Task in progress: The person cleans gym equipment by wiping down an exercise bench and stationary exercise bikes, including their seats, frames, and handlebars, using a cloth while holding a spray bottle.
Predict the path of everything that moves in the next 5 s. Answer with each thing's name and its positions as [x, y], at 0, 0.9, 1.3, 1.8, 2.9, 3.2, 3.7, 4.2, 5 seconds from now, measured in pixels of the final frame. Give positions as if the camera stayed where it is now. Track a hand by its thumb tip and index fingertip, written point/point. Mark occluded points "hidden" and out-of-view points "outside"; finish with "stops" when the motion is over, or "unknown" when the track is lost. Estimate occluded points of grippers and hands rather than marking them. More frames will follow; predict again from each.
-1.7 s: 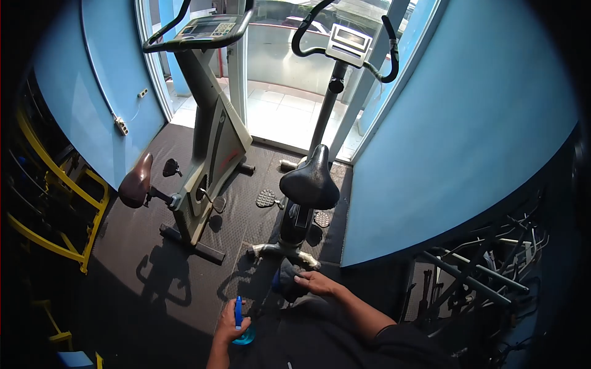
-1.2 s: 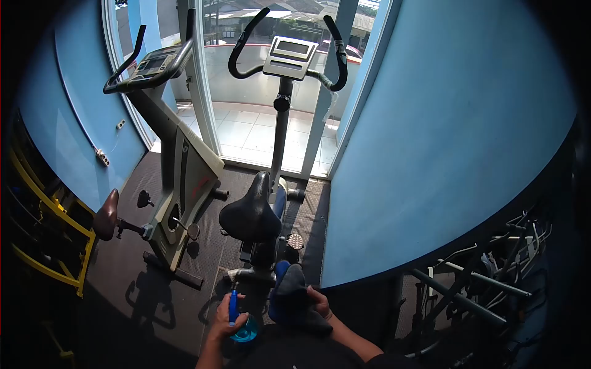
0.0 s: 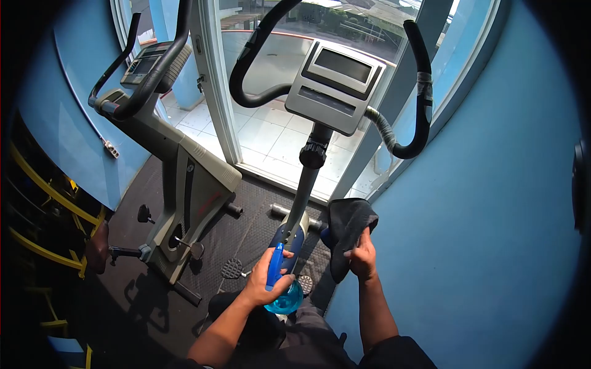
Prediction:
blue spray bottle: [281, 287] [272, 239] [272, 246] [272, 253] [271, 252] [271, 248] [281, 243] [285, 243] [287, 243]
blue and gray cloth: [347, 232] [302, 211] [289, 198] [295, 202] [332, 191] [316, 195] [311, 157] [328, 169] [332, 82]
left hand: [292, 278]/[286, 254] [288, 237]/[280, 218] [288, 240]/[281, 222] [288, 246]/[284, 227] [290, 247]/[285, 229] [290, 244]/[287, 227] [289, 246]/[287, 231] [293, 247]/[288, 230] [294, 250]/[289, 229]
right hand: [349, 253]/[352, 214] [305, 215]/[307, 208] [283, 218]/[286, 205] [278, 217]/[287, 208] [336, 181]/[344, 178] [334, 182]/[331, 180] [314, 143]/[317, 142] [345, 156]/[341, 155] [298, 113]/[310, 82]

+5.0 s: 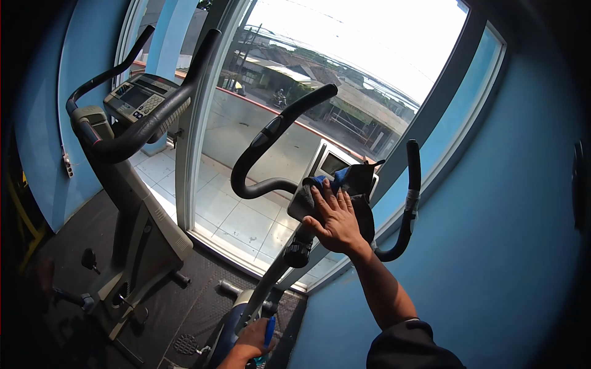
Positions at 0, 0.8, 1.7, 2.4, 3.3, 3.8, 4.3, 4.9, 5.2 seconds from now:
blue spray bottle: [266, 335] [265, 340] [266, 341] [269, 339] [317, 273] [329, 277] [321, 284] [328, 285] [327, 285]
blue and gray cloth: [340, 196] [373, 185] [369, 186] [338, 186] [354, 201] [351, 211] [359, 249] [407, 240] [407, 206]
left hand: [274, 342]/[267, 321] [275, 341]/[267, 320] [275, 342]/[267, 322] [278, 335]/[273, 313] [326, 267]/[326, 238] [335, 273]/[336, 247] [328, 277]/[332, 255] [338, 281]/[338, 258] [335, 281]/[335, 260]
right hand: [304, 221]/[315, 188] [349, 169]/[361, 173] [344, 173]/[358, 178] [319, 196]/[335, 179] [345, 219]/[361, 203] [335, 220]/[342, 204] [350, 259]/[358, 247] [392, 235]/[409, 227] [402, 205]/[411, 204]

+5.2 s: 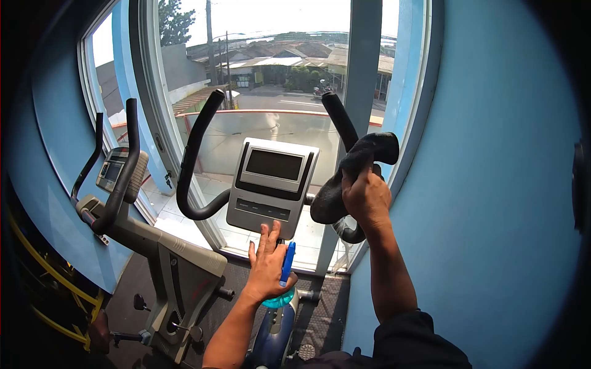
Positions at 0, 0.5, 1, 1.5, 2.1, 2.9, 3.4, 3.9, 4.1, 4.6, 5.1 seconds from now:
blue spray bottle: [282, 284] [284, 287] [223, 312] [186, 359] [175, 314] outside [207, 362] outside [205, 366] [176, 343] [187, 321]
blue and gray cloth: [356, 173] [321, 84] [169, 184] [216, 207] [180, 204] [230, 251] [240, 297] [219, 304] [200, 247] [184, 152] [216, 99]
left hand: [289, 278]/[288, 256] [292, 278]/[287, 256] [231, 304]/[222, 285] [190, 355]/[181, 340] [181, 310]/[174, 286] outside/[216, 363] [218, 352]/[210, 327] [237, 366]/[243, 340] [216, 360]/[215, 335] [186, 341]/[179, 320] [193, 314]/[186, 291]
right hand: [344, 175]/[363, 168] [319, 93]/[315, 87] [190, 182]/[195, 161] [217, 210]/[221, 192] [180, 211]/[184, 187] [246, 248]/[216, 242] [240, 310]/[226, 305] [218, 310]/[213, 298] [183, 249]/[186, 230] [183, 139]/[189, 142] [217, 88]/[223, 91]

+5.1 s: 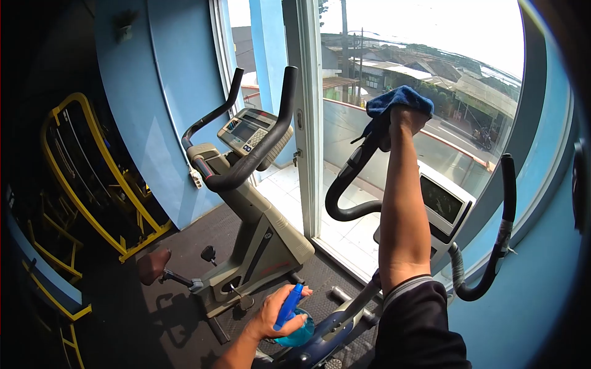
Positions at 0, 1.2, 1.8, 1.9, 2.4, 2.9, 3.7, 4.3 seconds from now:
blue spray bottle: [292, 322] outside [250, 354] [272, 347] [294, 355] [330, 337] [344, 351] [345, 350]
blue and gray cloth: [397, 108] [340, 320] outside outside outside [332, 341] [340, 323] [349, 334]
left hand: [303, 318]/[306, 293] outside/[212, 356] [260, 353]/[268, 336] [283, 346]/[294, 331] [301, 358]/[308, 353] [334, 336]/[326, 320] [342, 354]/[347, 344] [340, 354]/[345, 343]
right hand: [403, 97]/[406, 102] [356, 315]/[345, 296] outside outside outside [323, 336]/[339, 334] [337, 324]/[334, 319] [345, 333]/[354, 328]

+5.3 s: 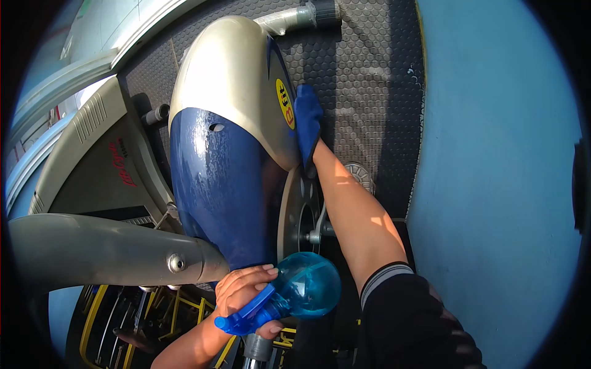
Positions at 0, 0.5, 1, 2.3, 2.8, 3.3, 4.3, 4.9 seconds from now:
blue spray bottle: [287, 293] [278, 300] [264, 322] outside outside [292, 361] [304, 318] [303, 319]
blue and gray cloth: [307, 123] [308, 285] [324, 213] hidden outside [278, 339] [274, 269] [292, 235]
left hand: [289, 328]/[264, 288] [262, 304]/[255, 257] [240, 315]/[246, 285] outside outside [298, 366]/[288, 358] [311, 322]/[305, 312] [310, 324]/[303, 314]
right hand: [292, 98]/[295, 97] [280, 287]/[280, 267] [314, 216]/[312, 204] [330, 310]/[331, 299] outside [285, 334]/[276, 334] [284, 265]/[268, 259] [285, 237]/[284, 224]

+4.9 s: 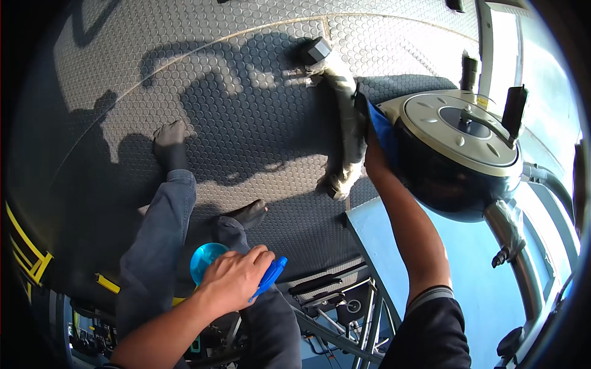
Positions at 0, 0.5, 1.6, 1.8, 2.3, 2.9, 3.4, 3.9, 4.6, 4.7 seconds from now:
blue spray bottle: [228, 268] [210, 258] [198, 261] [190, 325] hidden hidden [557, 257] [517, 175] [548, 170] [552, 165]
blue and gray cloth: [380, 131] [405, 124] [399, 183] [282, 272] hidden hidden hidden [514, 178] [518, 170] [501, 187]
left hand: [254, 288]/[269, 257] [243, 276]/[253, 244] [225, 276]/[236, 243] [224, 335]/[228, 305] unknown
right hand: [373, 120]/[379, 113] [395, 120]/[409, 103] [394, 208]/[398, 199] [322, 249]/[311, 249] unknown

